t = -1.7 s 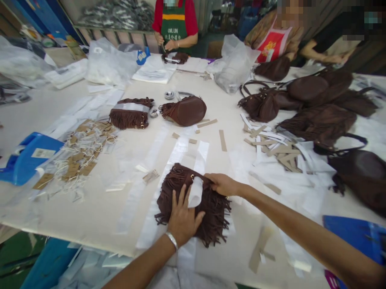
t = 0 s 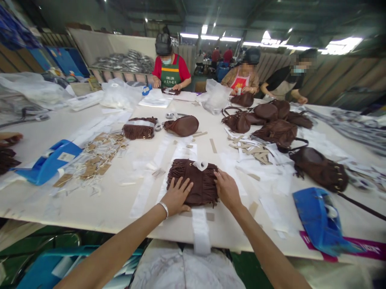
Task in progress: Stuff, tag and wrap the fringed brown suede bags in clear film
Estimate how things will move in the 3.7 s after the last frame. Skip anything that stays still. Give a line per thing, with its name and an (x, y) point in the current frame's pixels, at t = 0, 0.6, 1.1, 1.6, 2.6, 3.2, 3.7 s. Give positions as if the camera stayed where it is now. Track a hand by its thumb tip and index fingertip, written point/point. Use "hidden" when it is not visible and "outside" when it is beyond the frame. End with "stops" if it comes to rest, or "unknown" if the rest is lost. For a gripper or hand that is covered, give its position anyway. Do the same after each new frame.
fringed brown suede bag: (192, 183) (197, 181) (198, 181) (196, 180) (194, 177) (196, 177) (198, 177)
left hand: (192, 210)/(194, 184) (191, 196)/(196, 184) (193, 202)/(198, 185) (198, 201)/(197, 184) (188, 198)/(186, 179) (158, 185)/(167, 175) (185, 180)/(183, 182)
right hand: (216, 184)/(213, 176) (206, 228)/(199, 214) (199, 225)/(194, 213) (206, 196)/(201, 190) (200, 196)/(196, 183) (204, 191)/(201, 183) (207, 192)/(203, 177)

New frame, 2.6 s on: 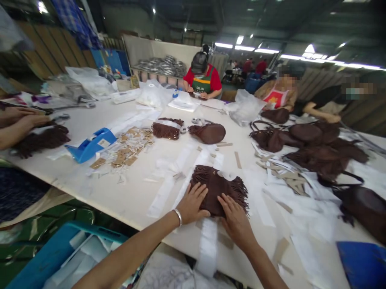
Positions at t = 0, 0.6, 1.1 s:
left hand: (210, 212)/(209, 190) (180, 190)/(190, 182) (209, 192)/(206, 193)
right hand: (221, 213)/(219, 197) (226, 209)/(224, 198) (229, 210)/(227, 193)

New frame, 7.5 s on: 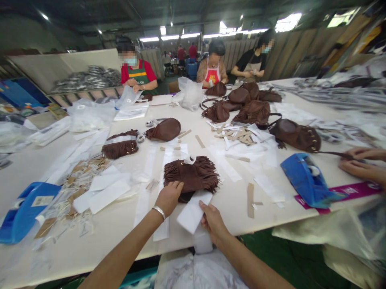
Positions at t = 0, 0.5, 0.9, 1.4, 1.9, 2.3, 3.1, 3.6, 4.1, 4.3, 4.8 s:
white foam sheet: (194, 211) (195, 196) (207, 192) (206, 195) (211, 194) hidden hidden hidden hidden hidden hidden
long white wrapping strip: (203, 240) (203, 240) (203, 240) (203, 240) (203, 240) (203, 240) (203, 240) (203, 240) (203, 240) (203, 240) (200, 231)
left hand: (177, 191)/(185, 184) (163, 193)/(182, 185) (197, 196)/(199, 178) (196, 199)/(199, 184) (195, 200)/(203, 188) (194, 199)/(204, 190) (194, 200)/(202, 190) (191, 197)/(196, 187) (190, 193)/(188, 176) (192, 192)/(190, 179) (193, 193)/(192, 181)
right hand: (199, 201)/(201, 208) (197, 195)/(202, 197) (198, 196)/(200, 197) (217, 195)/(217, 192) (232, 190)/(228, 189) (216, 178)/(216, 180) (196, 177)/(196, 168) (189, 167)/(185, 163) (192, 181)/(186, 176) (192, 186)/(188, 179) (207, 238)/(201, 231)

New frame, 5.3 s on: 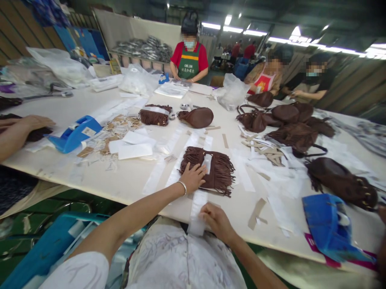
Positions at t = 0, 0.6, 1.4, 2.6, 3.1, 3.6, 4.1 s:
left hand: (205, 181)/(209, 172) (205, 180)/(206, 169) (204, 179)/(204, 167) (185, 176)/(185, 174) (182, 177)/(187, 170) (177, 178)/(182, 177) (198, 175)/(198, 162)
right hand: (203, 212)/(204, 217) (203, 165)/(199, 165) (187, 141)/(191, 144) (201, 162)/(200, 159) stops

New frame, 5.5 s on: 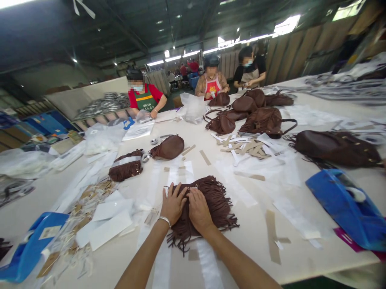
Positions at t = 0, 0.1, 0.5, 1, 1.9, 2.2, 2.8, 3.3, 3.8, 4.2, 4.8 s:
long white wrapping strip: (209, 267) (209, 267) (209, 267) (209, 267) (209, 267) (209, 267) (209, 267) (211, 278) (212, 281) (212, 280) (214, 277)
left hand: (184, 198)/(187, 187) (177, 198)/(177, 188) (178, 187)/(177, 183) (162, 192)/(163, 192) (150, 211)/(156, 207) (194, 214)/(194, 206) (201, 232)/(195, 207) (204, 240)/(202, 214) (205, 241)/(202, 215) (204, 240)/(201, 214) (202, 238)/(200, 213)
right hand: (192, 202)/(187, 195) (192, 202)/(187, 196) (192, 202)/(186, 195) (191, 202)/(186, 196) (190, 202)/(186, 197) (190, 204)/(186, 195) (197, 202)/(189, 192) outside/(210, 288) (215, 285)/outside outside outside

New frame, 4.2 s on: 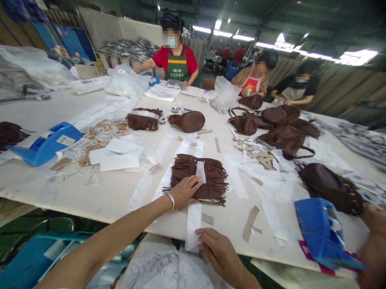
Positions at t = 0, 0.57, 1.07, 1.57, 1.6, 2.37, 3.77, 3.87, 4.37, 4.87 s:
long white wrapping strip: (194, 229) (194, 229) (204, 194) (200, 183) (201, 183) (202, 185) (201, 185) (201, 183) (200, 179) (200, 179)
left hand: (198, 202)/(204, 183) (197, 200)/(203, 182) (194, 197)/(202, 182) (198, 188)/(197, 185) (198, 186)/(198, 184) (198, 183)/(200, 171) (200, 181)/(203, 170) (201, 181)/(203, 169) (202, 181)/(201, 173) (199, 182)/(200, 173)
right hand: (205, 245)/(199, 249) (206, 245)/(199, 235) (211, 192)/(208, 194) (203, 168)/(203, 172) (203, 168)/(203, 172) (201, 148)/(204, 146) (206, 141)/(206, 143) (207, 141)/(206, 143) (203, 167)/(200, 168) (202, 174)/(199, 176)

